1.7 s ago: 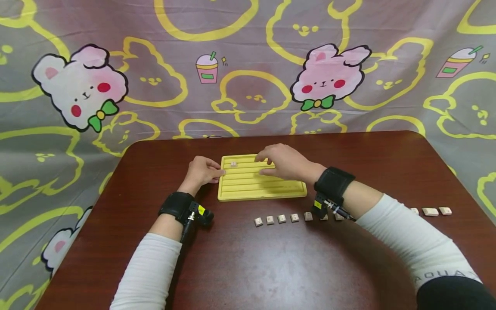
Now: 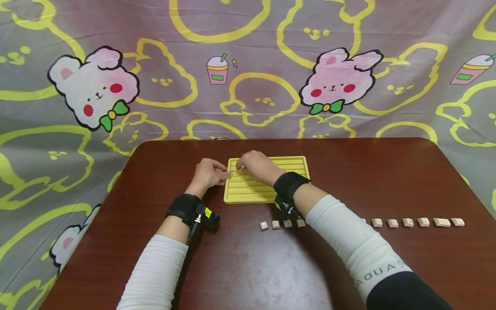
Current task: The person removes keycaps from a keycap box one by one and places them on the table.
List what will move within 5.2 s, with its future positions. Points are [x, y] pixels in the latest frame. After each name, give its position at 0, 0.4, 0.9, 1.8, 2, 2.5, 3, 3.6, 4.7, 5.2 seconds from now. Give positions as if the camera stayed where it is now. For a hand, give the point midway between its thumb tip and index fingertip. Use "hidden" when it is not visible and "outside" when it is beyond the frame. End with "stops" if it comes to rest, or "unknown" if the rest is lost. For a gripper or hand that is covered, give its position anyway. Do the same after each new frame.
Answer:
small beige keycap: [242, 168] [243, 167] [251, 166] [310, 177] [326, 178] [361, 181] [396, 186] [434, 197] [474, 217] [475, 222]
right hand: [229, 170] [233, 168] [239, 168] [293, 178] [309, 180] [342, 182] [377, 187] [412, 196] [452, 214] [452, 218]

